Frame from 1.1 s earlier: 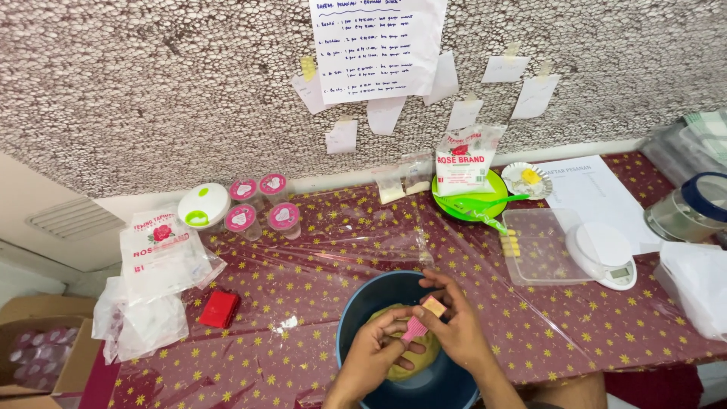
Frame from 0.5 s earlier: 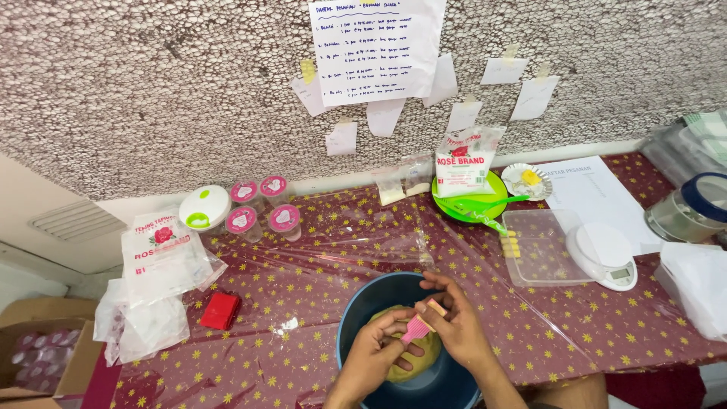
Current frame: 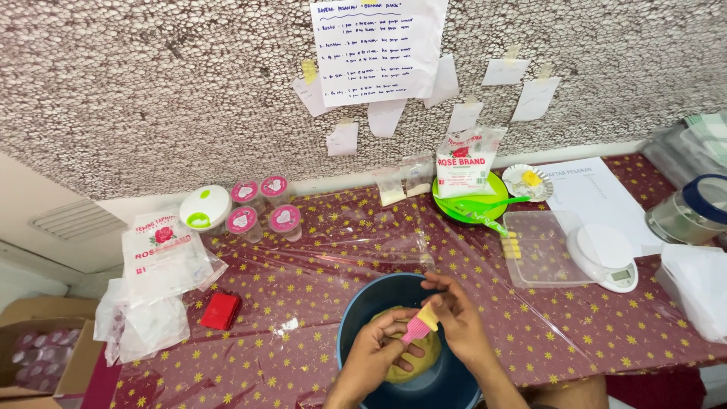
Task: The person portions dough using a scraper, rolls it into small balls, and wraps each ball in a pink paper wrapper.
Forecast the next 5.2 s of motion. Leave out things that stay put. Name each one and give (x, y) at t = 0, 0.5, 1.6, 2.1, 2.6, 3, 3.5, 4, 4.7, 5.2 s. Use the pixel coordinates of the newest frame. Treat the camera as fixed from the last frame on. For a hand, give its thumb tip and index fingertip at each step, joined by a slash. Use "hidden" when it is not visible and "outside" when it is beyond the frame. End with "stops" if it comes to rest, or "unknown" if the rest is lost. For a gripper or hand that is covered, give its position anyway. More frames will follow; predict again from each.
pink ridged scraper: (417, 328) (417, 327) (418, 325) (419, 325) (421, 324) (417, 323) (417, 319) (413, 315) (410, 316) (376, 303)
small piece of yellow dough: (428, 317) (430, 312) (429, 315) (430, 315) (435, 315) (429, 313) (430, 306) (424, 295) (424, 294) (410, 313)
left hand: (407, 340)/(420, 313) (405, 341)/(420, 313) (405, 338)/(418, 313) (402, 341)/(418, 315) (406, 338)/(417, 317) (400, 337)/(416, 314) (401, 335)/(416, 312) (399, 338)/(414, 306) (399, 336)/(411, 314) (394, 316)/(393, 296)
right hand: (431, 298)/(427, 276) (422, 306)/(426, 277) (425, 300)/(427, 281) (426, 301)/(427, 282) (433, 296)/(419, 289) (427, 298)/(417, 291) (439, 290)/(420, 288) (426, 302)/(424, 291) (421, 303)/(418, 283) (410, 319)/(413, 309)

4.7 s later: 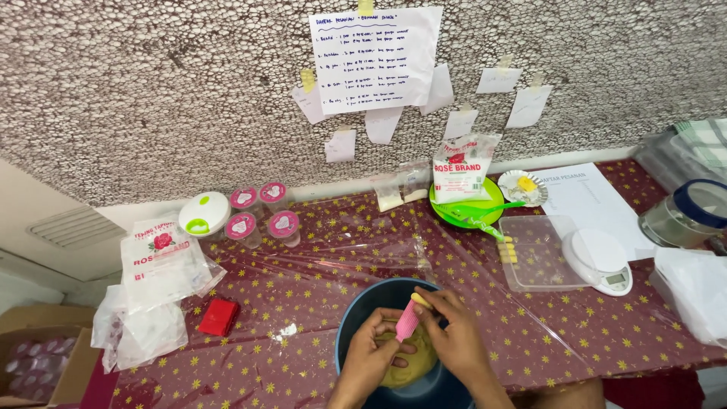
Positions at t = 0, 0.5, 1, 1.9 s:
pink ridged scraper: (407, 322) (373, 309) (369, 309) (379, 313)
small piece of yellow dough: (420, 300) (407, 319) stops
left hand: (396, 342)/(408, 319) (391, 322)/(390, 302) (392, 318)/(391, 306) (401, 325)/(397, 311)
right hand: (417, 308)/(415, 289) (407, 325)/(410, 315) (409, 327)/(403, 315) (411, 325)/(407, 310)

